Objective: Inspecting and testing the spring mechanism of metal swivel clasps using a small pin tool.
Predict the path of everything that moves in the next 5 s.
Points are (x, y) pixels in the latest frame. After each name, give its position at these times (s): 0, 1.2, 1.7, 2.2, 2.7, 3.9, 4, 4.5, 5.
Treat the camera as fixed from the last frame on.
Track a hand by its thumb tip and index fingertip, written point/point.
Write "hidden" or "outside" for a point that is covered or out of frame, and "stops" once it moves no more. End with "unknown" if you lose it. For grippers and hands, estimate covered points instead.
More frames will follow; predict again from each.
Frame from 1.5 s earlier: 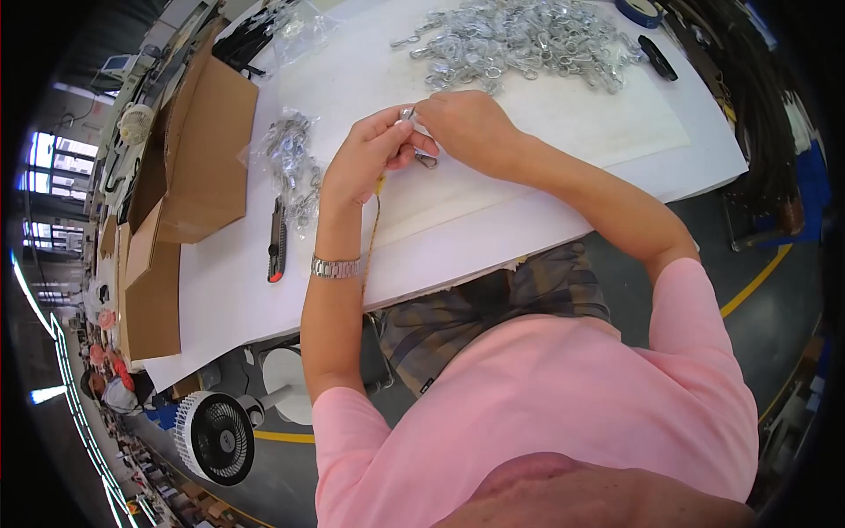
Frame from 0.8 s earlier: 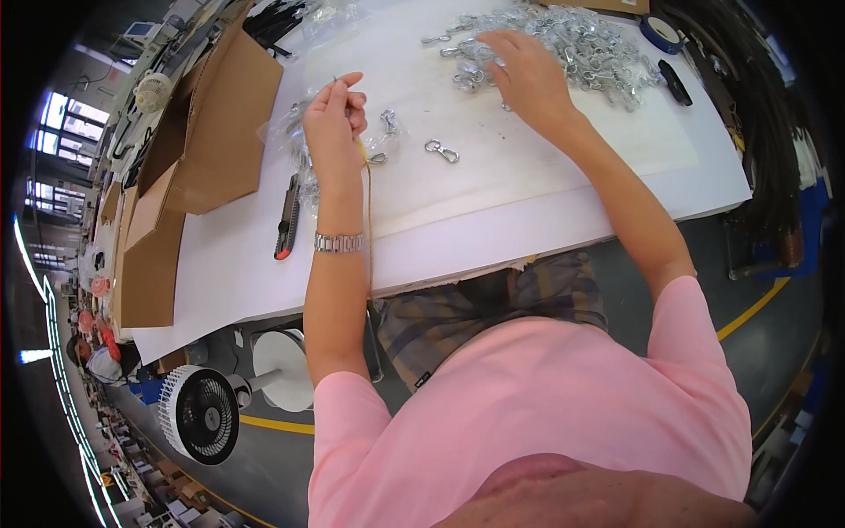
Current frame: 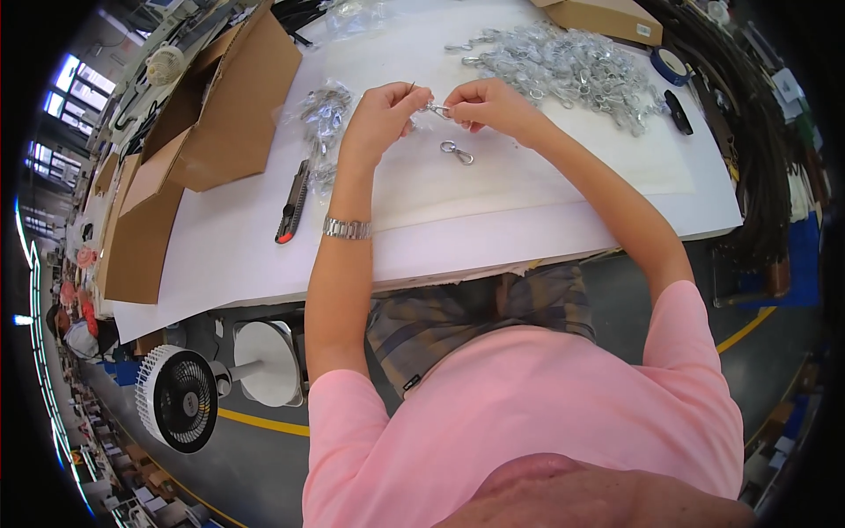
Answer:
yellow-handled pin tool with cord: hidden (416, 176) (433, 174) (427, 171) (418, 160) (420, 163) (408, 160) (418, 105) (410, 159)
metal swivel clasp in clear sleeve: (437, 111) (457, 95) (466, 108) (462, 106) (453, 98) (470, 97) (462, 101) (448, 111) (443, 103)
left hand: (421, 87)/(422, 96) (466, 103)/(465, 112) (466, 107)/(478, 114) (463, 105)/(469, 112) (438, 87)/(444, 91) (442, 87)/(451, 89) (428, 82)/(440, 89) (444, 101)/(444, 108) (413, 87)/(426, 88)
right hand: (450, 109)/(450, 116) (466, 84)/(443, 91) (471, 84)/(451, 97) (482, 76)/(466, 91) (485, 73)/(468, 85) (477, 81)/(461, 89) (468, 85)/(452, 99) (449, 119)/(450, 137) (455, 107)/(458, 126)

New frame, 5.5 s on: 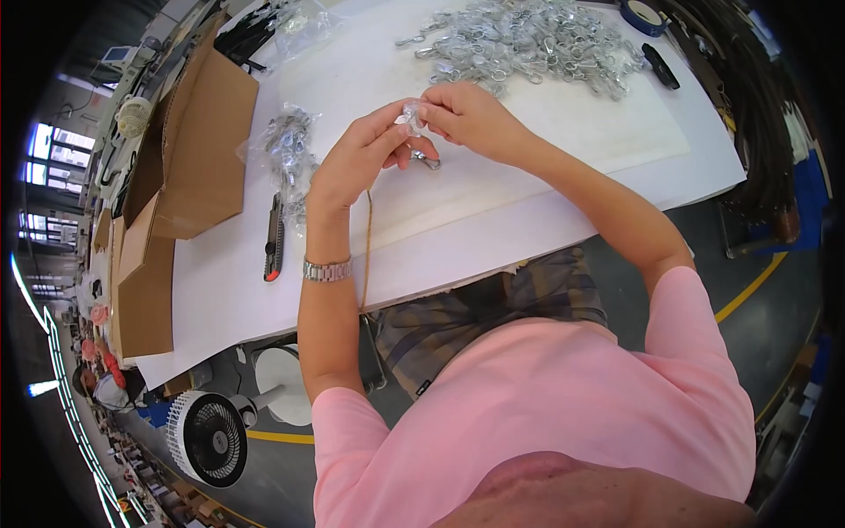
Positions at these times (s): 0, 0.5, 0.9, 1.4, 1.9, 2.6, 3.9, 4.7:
yellow-handled pin tool with cord: (368, 193) hidden hidden hidden (353, 181) hidden (405, 188) hidden
metal swivel clasp in clear sleeve: (412, 117) (418, 94) (367, 132) stops
metal swivel clasp in clear sleeve: hidden hidden hidden (313, 148) (403, 112) (414, 128) (423, 125) hidden
left hand: (409, 125)/(432, 113) (403, 104)/(418, 101) (309, 180)/(302, 167) (330, 145)/(323, 141) (394, 112)/(396, 117) (400, 119)/(397, 139) (422, 108)/(428, 116) (450, 173)/(453, 155)
right hand: (421, 108)/(435, 125) (433, 87)/(427, 100) (415, 118)/(408, 105) (390, 150)/(388, 133) (418, 98)/(419, 109) (420, 123)/(436, 136) (424, 82)/(408, 99) (440, 77)/(430, 81)

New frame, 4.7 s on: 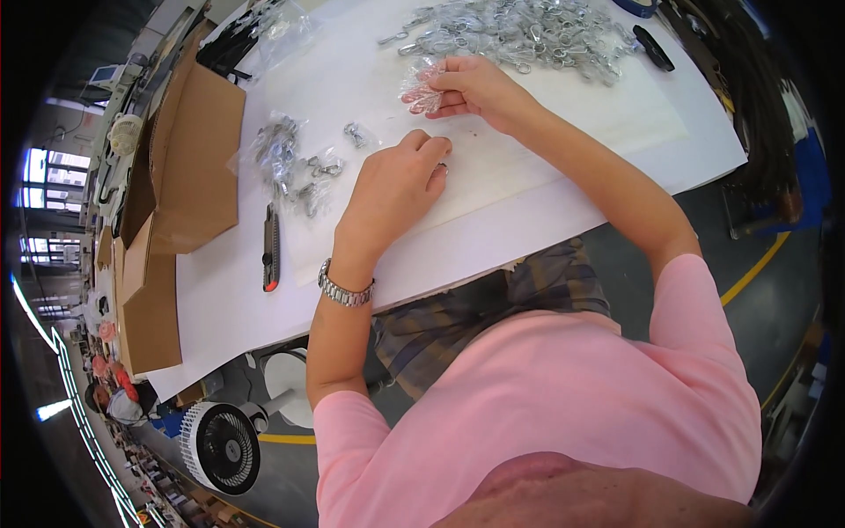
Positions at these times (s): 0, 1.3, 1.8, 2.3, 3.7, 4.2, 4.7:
yellow-handled pin tool with cord: hidden (337, 201) (360, 193) (383, 185) stops
metal swivel clasp in clear sleeve: hidden hidden (398, 95) (417, 99) stops
left hand: (442, 171)/(443, 153) (406, 173)/(415, 158) (382, 98)/(377, 105) (400, 105)/(397, 113) stops
right hand: (425, 73)/(416, 78) (414, 77)/(412, 85) (420, 72)/(421, 81) (431, 52)/(427, 72) (426, 59)/(413, 72) stops

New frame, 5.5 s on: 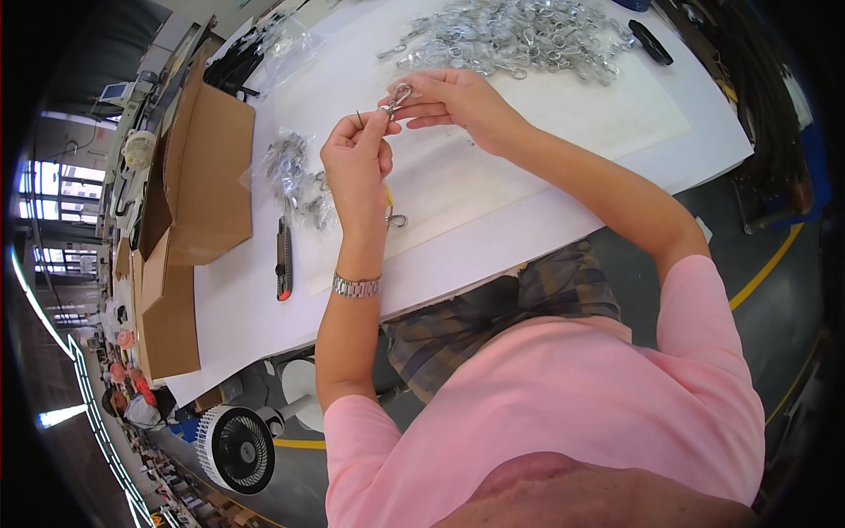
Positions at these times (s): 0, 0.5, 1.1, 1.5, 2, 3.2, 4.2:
yellow-handled pin tool with cord: (388, 195) (389, 196) (394, 195) (390, 194) hidden hidden (357, 190)
metal swivel clasp in clear sleeve: (397, 99) (401, 101) (396, 98) (393, 94) (400, 88) (397, 128) (385, 119)
left hand: (380, 110)/(386, 119) (384, 112)/(389, 121) (380, 109)/(388, 118) (378, 107)/(385, 118) (391, 104)/(398, 115) (391, 116)/(386, 124) (370, 126)/(394, 115)
right hand: (413, 78)/(395, 89) (428, 65)/(398, 79) (410, 78)/(381, 95) (413, 67)/(381, 86) (398, 93)/(376, 112) (402, 117)/(396, 133) (399, 122)/(419, 137)

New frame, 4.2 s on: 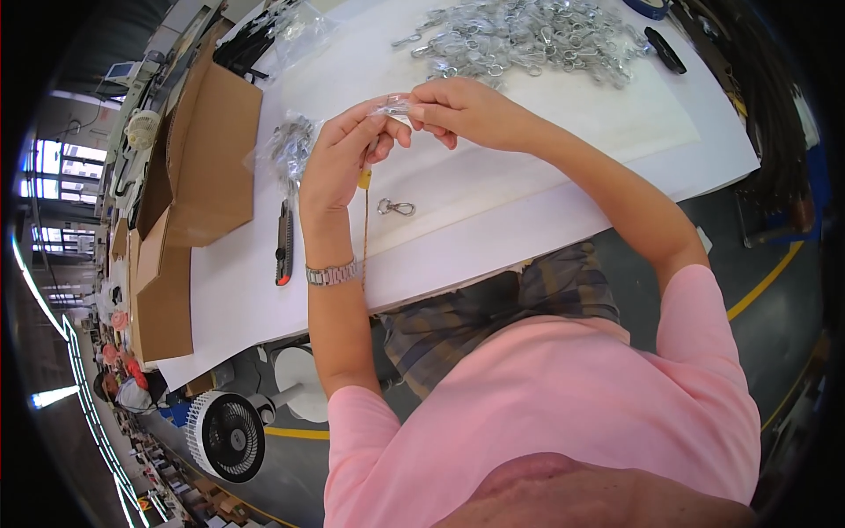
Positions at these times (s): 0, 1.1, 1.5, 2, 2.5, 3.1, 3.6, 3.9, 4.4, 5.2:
yellow-handled pin tool with cord: (364, 176) hidden hidden hidden hidden hidden hidden (399, 185) (395, 185) (386, 182)
bare metal swivel clasp: (396, 207) (396, 207) (398, 181) (403, 167) stops
metal swivel clasp in clear sleeve: hidden (369, 138) (369, 138) (389, 113) (403, 112) (433, 119) (416, 88) (409, 101) (413, 101) (404, 101)
left hand: (382, 112)/(406, 103) (343, 96)/(363, 92) (310, 100)/(328, 93) (347, 98)/(356, 105) (399, 99)/(404, 115) (409, 109)/(414, 113) (391, 91)/(398, 107) (423, 105)/(433, 115) (410, 105)/(417, 111) (390, 99)/(395, 98)
right hand: (413, 109)/(431, 126) (439, 61)/(427, 69) (403, 185)/(404, 163) (398, 109)/(409, 109) (413, 112)/(412, 125) (425, 113)/(423, 126) (413, 70)/(405, 84) (410, 80)/(400, 99) (423, 84)/(411, 92) (434, 66)/(424, 75)

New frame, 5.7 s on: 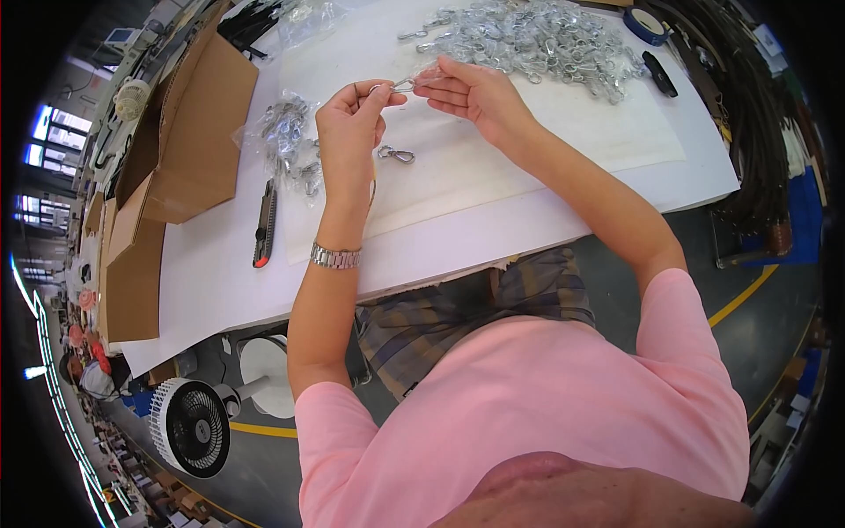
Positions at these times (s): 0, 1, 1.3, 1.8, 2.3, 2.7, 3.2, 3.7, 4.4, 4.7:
yellow-handled pin tool with cord: (374, 178) (388, 103) (374, 167) (372, 97) (354, 165) (354, 184) hidden hidden hidden hidden
metal swivel clasp in clear sleeve: hidden hidden hidden hidden hidden hidden hidden hidden (345, 136) (371, 119)
left hand: (389, 84)/(394, 84) (415, 89)/(416, 85) (389, 81)/(403, 86) (396, 90)/(403, 94) (368, 84)/(386, 94) (405, 104)/(422, 112) (398, 96)/(412, 84) (337, 77)/(352, 72) (278, 102)/(293, 98) (353, 102)/(361, 110)
right hand: (445, 57)/(427, 73) (425, 84)/(411, 94) (423, 79)/(411, 83) (409, 104)/(409, 117) (413, 98)/(416, 117) (419, 101)/(429, 122) (419, 88)/(421, 110) (460, 39)/(440, 50) (370, 135)/(375, 130) (394, 103)/(391, 112)

